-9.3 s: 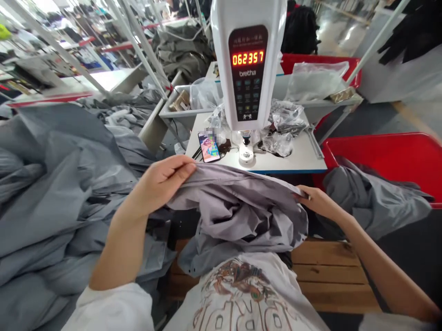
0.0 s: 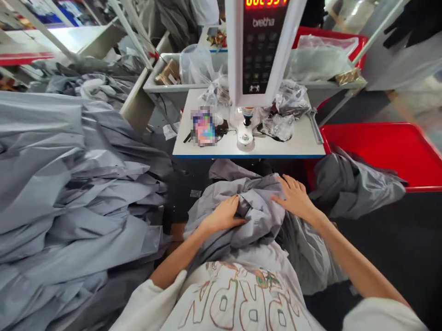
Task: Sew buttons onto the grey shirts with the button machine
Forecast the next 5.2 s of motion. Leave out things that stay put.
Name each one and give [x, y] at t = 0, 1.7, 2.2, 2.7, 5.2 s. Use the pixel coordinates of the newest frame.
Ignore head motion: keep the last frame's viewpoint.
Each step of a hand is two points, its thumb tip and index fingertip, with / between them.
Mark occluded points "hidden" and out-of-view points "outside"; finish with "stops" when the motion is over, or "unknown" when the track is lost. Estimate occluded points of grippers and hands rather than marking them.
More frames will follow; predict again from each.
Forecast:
grey shirt: [245, 213] [270, 203] [282, 209] [304, 214] [246, 218]
left hand: [248, 221]/[243, 203] [342, 275]/[332, 269] [341, 240]/[331, 229] [305, 182]/[298, 187] [206, 187]/[208, 184]
right hand: [273, 197]/[275, 183] [333, 191]/[321, 183] [337, 201]/[342, 210] unknown

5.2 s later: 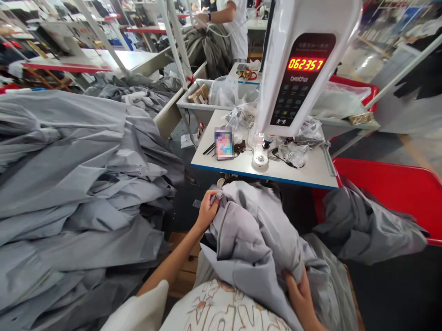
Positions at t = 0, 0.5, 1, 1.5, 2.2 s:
grey shirt: [252, 239] [259, 236] [274, 236] [271, 214] [266, 205]
left hand: [217, 200]/[219, 197] [265, 201]/[256, 193] [265, 222]/[266, 218] [250, 243]/[249, 245] [242, 158]/[234, 169]
right hand: [274, 276]/[266, 256] [256, 283]/[246, 267] [284, 206]/[277, 193] [296, 174]/[290, 178] [296, 180]/[294, 182]

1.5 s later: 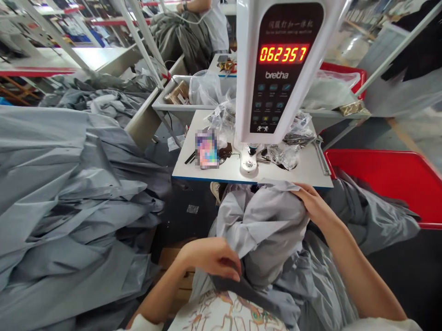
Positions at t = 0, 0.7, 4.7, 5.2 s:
grey shirt: [262, 234] [253, 234] hidden hidden
small metal button: hidden hidden [270, 152] [248, 161]
left hand: [240, 273]/[239, 272] [218, 180]/[212, 192] unknown
right hand: [287, 185]/[282, 189] [287, 197]/[286, 196] [273, 151]/[269, 150] [252, 165]/[247, 162]

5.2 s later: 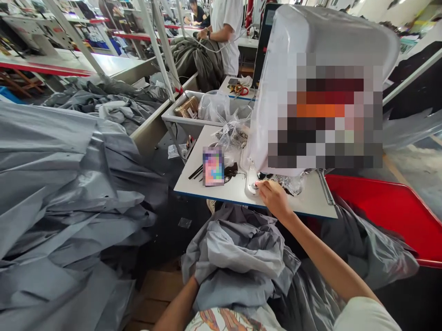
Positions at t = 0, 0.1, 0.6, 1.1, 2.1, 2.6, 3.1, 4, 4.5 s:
grey shirt: hidden hidden [243, 268] [239, 279] [244, 240] [243, 237] [244, 236] [249, 242] [249, 247]
right hand: [259, 189]/[254, 185] [260, 191]/[253, 184] [239, 249]/[233, 235] [242, 251]/[257, 221] [259, 191]/[259, 190] [261, 182]/[263, 189] [260, 183]/[265, 195] [267, 202]/[259, 197] [307, 187]/[304, 184]

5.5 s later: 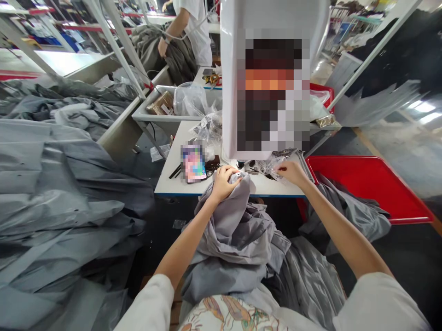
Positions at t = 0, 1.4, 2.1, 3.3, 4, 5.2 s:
small metal button: hidden hidden [271, 175] [238, 171] stops
right hand: [277, 171]/[274, 172] [277, 168]/[272, 167] [271, 175]/[272, 175] [239, 172]/[239, 176] [239, 176]/[233, 176] [236, 174]/[239, 174]

